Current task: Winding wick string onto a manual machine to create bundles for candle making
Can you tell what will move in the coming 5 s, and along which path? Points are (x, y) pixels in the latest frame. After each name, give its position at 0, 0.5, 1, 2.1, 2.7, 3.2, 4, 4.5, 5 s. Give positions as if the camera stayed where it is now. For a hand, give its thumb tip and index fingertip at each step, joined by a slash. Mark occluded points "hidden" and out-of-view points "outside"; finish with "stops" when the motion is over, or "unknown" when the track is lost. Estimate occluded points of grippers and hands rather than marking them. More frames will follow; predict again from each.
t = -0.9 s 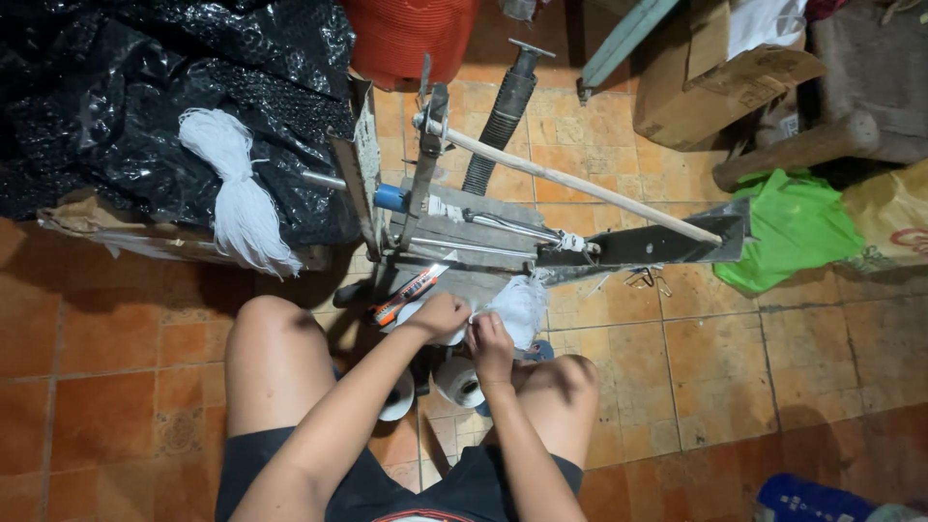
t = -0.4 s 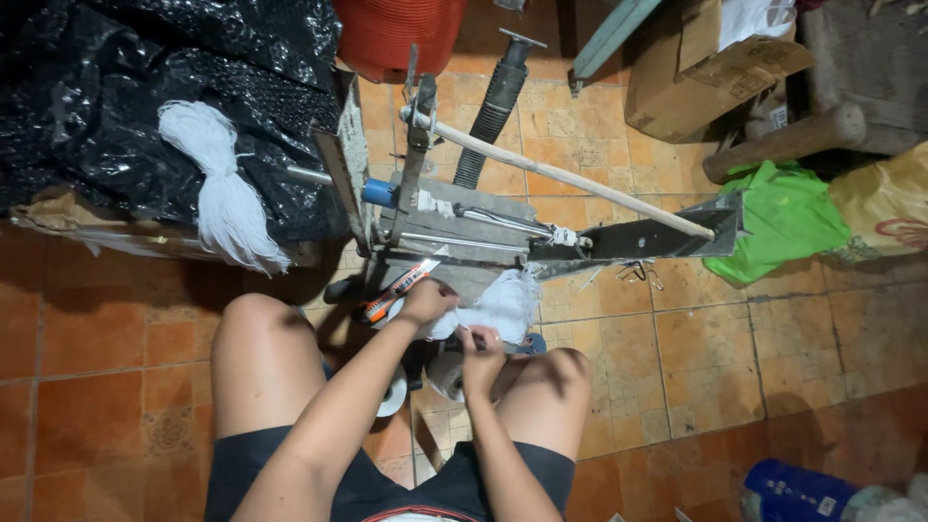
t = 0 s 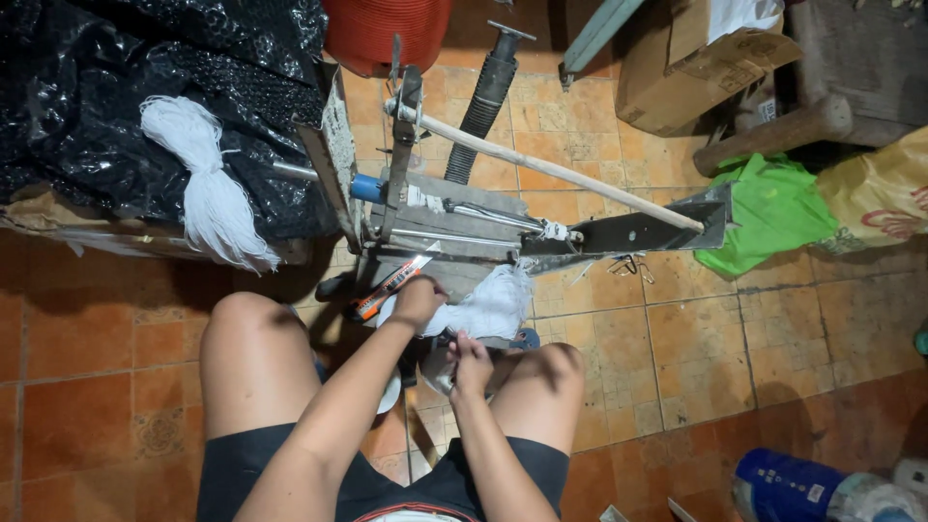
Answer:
left hand: (446, 297)/(447, 295) (454, 304)/(453, 301) (458, 308)/(461, 303) (447, 301)/(448, 311) (450, 315)/(438, 315) (443, 294)/(435, 300) (434, 317)/(438, 307) (431, 319)/(436, 309) (437, 339)/(437, 309)
right hand: (460, 332)/(461, 338) (454, 307)/(448, 306) (456, 308)/(449, 308) (455, 309)/(458, 312) (449, 315)/(455, 322) (443, 321)/(456, 331) (467, 302)/(464, 295) (523, 313)/(512, 307) (476, 336)/(484, 318)

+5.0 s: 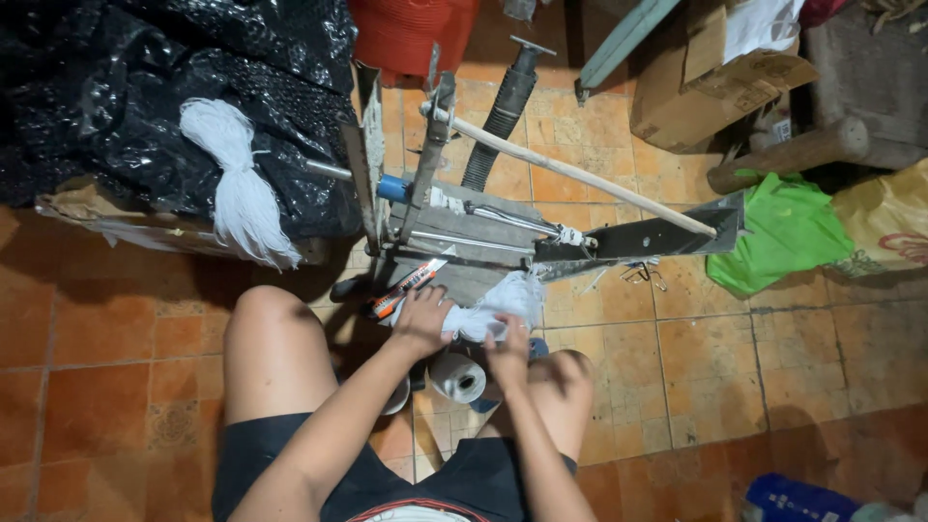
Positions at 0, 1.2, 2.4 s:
white wick string bundle: (473, 320) (477, 354) (210, 235)
left hand: (450, 332)/(451, 304) (417, 335)/(414, 292) (195, 173)/(212, 164)
right hand: (487, 332)/(496, 315) (558, 297)/(523, 313) (210, 290)/(218, 284)

